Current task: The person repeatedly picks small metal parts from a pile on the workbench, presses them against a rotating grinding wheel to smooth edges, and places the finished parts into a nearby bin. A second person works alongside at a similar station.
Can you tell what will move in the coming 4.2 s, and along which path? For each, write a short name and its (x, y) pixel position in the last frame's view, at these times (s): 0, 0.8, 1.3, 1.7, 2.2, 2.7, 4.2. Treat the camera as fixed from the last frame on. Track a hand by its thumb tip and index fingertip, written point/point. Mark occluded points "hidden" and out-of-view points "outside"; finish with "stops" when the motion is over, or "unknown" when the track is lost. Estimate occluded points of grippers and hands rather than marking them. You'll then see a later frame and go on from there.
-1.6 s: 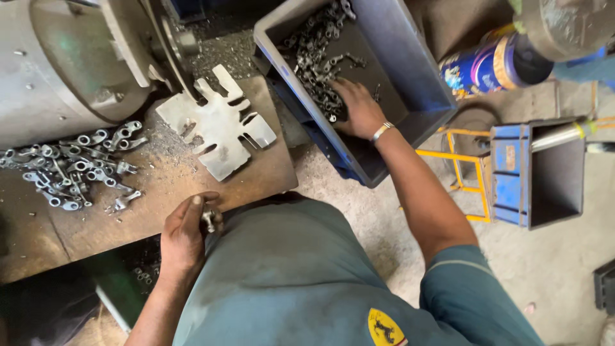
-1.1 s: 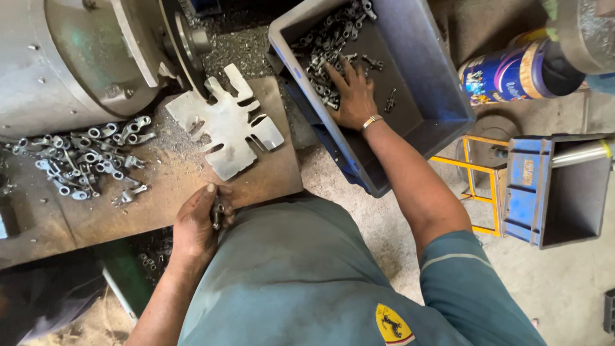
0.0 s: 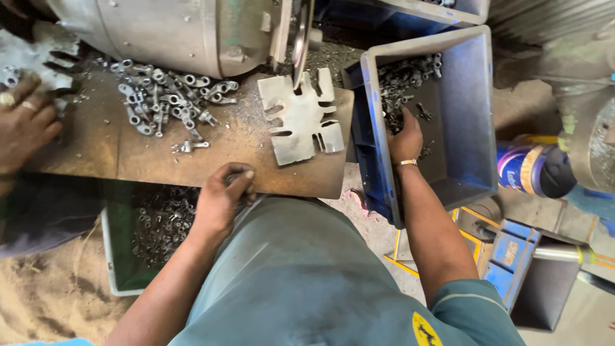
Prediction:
small bunch of metal rocker arms: (236, 183) (238, 175) (239, 170) (257, 172) (251, 167) (210, 177) (267, 171)
metal rocker arm: hidden (256, 155) (267, 166) (308, 104) (282, 126) hidden hidden
left hand: (250, 174)/(253, 171) (201, 154)/(191, 141) (255, 165)/(261, 159) (273, 171)/(271, 164) (268, 164)/(265, 156) (205, 148)/(216, 159) (285, 172)/(283, 168)
right hand: (385, 113)/(401, 86) (263, 144)/(241, 132) (265, 176)/(269, 157) (300, 111)/(315, 104) (291, 141)/(295, 136) (246, 126)/(244, 110) (295, 99)/(314, 94)

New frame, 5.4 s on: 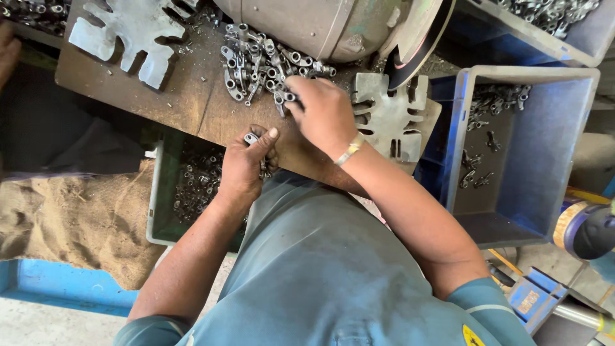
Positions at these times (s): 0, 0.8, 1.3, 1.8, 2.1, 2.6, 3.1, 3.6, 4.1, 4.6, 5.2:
small bunch of metal rocker arms: (258, 150) (333, 125) (320, 155) (317, 137) (277, 149) (289, 130) (332, 122) (312, 159) (311, 158) (309, 150) (264, 157)
metal rocker arm: (289, 96) (382, 114) (388, 96) hidden hidden hidden hidden hidden hidden hidden hidden
metal rocker arm: hidden hidden hidden hidden hidden (332, 133) (376, 117) (383, 101) (375, 104) (339, 151) hidden
left hand: (274, 129)/(271, 135) (359, 130)/(358, 122) (346, 161)/(336, 163) (336, 139)/(331, 135) (278, 117)/(286, 126) (316, 131)/(316, 119) (359, 127)/(355, 125) (336, 158)/(333, 159) (335, 157)/(333, 150) (323, 134)/(327, 134) (283, 153)/(277, 148)
right hand: (291, 106)/(293, 84) (376, 120)/(393, 113) (376, 99)/(399, 97) (342, 162)/(348, 153) (320, 92)/(339, 74) (325, 139)/(334, 108) (373, 125)/(388, 120) (373, 106)/(394, 108) (371, 117)/(389, 119) (344, 157)/(356, 148) (315, 114)/(327, 101)

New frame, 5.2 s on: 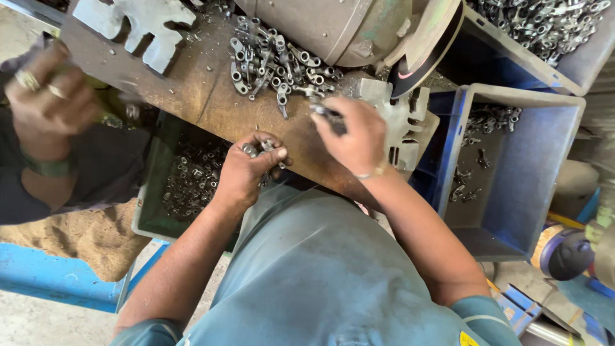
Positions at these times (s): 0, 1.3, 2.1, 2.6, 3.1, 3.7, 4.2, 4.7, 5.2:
small bunch of metal rocker arms: (262, 154) (299, 174) (307, 177) (305, 178) (303, 181) (289, 152) (267, 152) (292, 152) (317, 155)
metal rocker arm: (323, 111) (387, 116) (389, 116) (389, 115) (389, 106) hidden hidden hidden hidden
metal rocker arm: hidden hidden hidden hidden hidden hidden hidden (335, 127) (388, 119)
left hand: (282, 151)/(276, 146) (320, 183)/(318, 176) (325, 184)/(324, 175) (324, 185)/(323, 175) (321, 181)/(320, 174) (307, 152)/(305, 147) (265, 145)/(271, 127) (302, 148)/(308, 129) (332, 155)/(336, 141)
right hand: (318, 115)/(332, 103) (373, 119)/(398, 118) (381, 126)/(400, 115) (376, 122)/(400, 115) (380, 109)/(400, 111) (320, 170)/(318, 159) (296, 96)/(297, 72) (352, 141)/(367, 124) (402, 133)/(418, 118)

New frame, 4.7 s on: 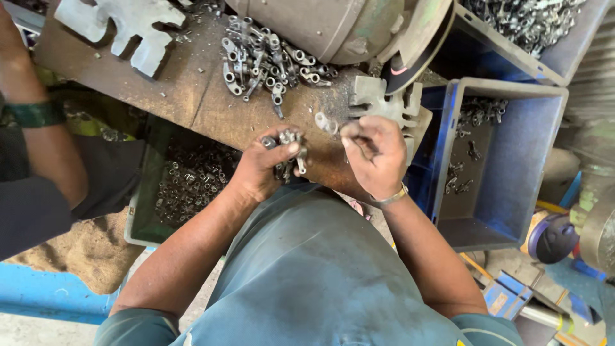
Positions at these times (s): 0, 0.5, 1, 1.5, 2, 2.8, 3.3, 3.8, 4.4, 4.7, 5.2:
blue-gray plastic bin: (498, 163) (498, 163) (498, 163) (498, 163) (498, 163) (498, 163) (498, 163) (498, 163) (498, 163) (499, 164) (495, 180)
small bunch of metal rocker arms: (286, 152) (312, 154) (308, 164) (309, 167) (308, 170) (332, 159) (442, 83) hidden hidden hidden hidden
metal rocker arm: (329, 125) (381, 115) (385, 117) (384, 101) (372, 136) hidden hidden hidden hidden hidden hidden
left hand: (296, 147)/(301, 128) (326, 153)/(329, 139) (321, 164)/(324, 151) (322, 167)/(325, 156) (324, 177)/(324, 160) (340, 164)/(347, 142) (472, 83)/(472, 47) (497, 19)/outside (394, 199)/(399, 181) (452, 137)/(478, 108) (474, 113)/(488, 99)
right hand: (346, 138)/(361, 121) (394, 128)/(410, 113) (379, 122)/(406, 106) (376, 106)/(398, 106) (368, 141)/(383, 144) (364, 166)/(374, 159) (412, 203)/(421, 202) (421, 216)/(427, 213) (486, 185)/(493, 184) (488, 219)/(533, 235) (448, 232)/(462, 237)

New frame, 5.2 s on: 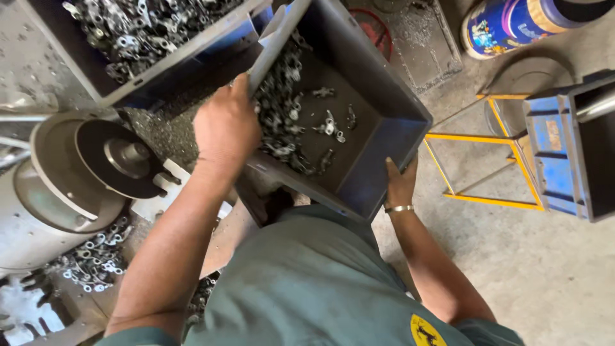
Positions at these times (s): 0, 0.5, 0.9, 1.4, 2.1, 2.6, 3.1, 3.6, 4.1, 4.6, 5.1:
blue-gray plastic bin: (332, 108) (295, 115) stops
large handful of metal parts: hidden hidden (284, 110) (292, 109) (297, 116) (143, 226) (149, 219) (141, 222) hidden hidden hidden
handful of metal parts: hidden hidden hidden hidden hidden hidden hidden (306, 136) (307, 134) (172, 214) hidden
left hand: (245, 98)/(238, 78) (234, 101)/(238, 73) (276, 138)/(273, 92) (307, 143)/(283, 96) (308, 130)/(288, 106) (160, 221)/(128, 222) (207, 227)/(163, 215) (194, 237)/(151, 227) (207, 256)/(170, 256) (204, 243)/(125, 260) (180, 233)/(116, 240)
right hand: (386, 153)/(413, 136) (393, 158)/(434, 142) (270, 86)/(254, 56) (282, 98)/(284, 75) (290, 100)/(294, 90) (125, 229)/(115, 209) (282, 153)/(278, 143) (322, 174)/(290, 150) (307, 142)/(282, 116) (183, 219)/(144, 203) (286, 137)/(280, 124)

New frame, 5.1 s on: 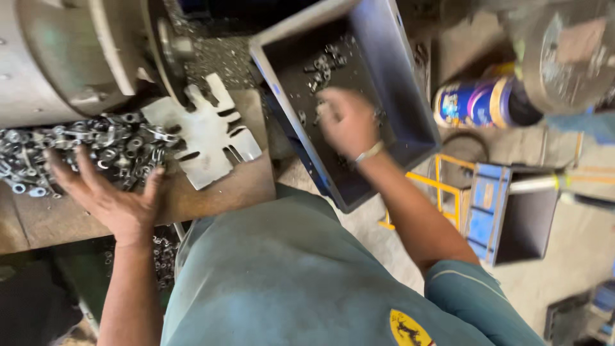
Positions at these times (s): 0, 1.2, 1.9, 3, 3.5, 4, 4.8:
handful of metal parts: hidden (288, 172) (246, 177) (263, 176) (62, 186) (62, 154) (62, 154)
few small metal parts: hidden hidden hidden hidden (350, 145) (348, 136) (342, 118)
left hand: (164, 167)/(82, 145) (267, 160)/(295, 153) (223, 178)/(250, 165) (275, 176)/(282, 156) (66, 180)/(46, 163) (115, 170)/(20, 159) (183, 186)/(181, 168)
right hand: (322, 112)/(323, 98) (329, 146)/(333, 125) (328, 143)/(333, 116) (339, 161)/(339, 146) (342, 153)/(345, 129) (329, 148)/(323, 134) (325, 123)/(330, 97)

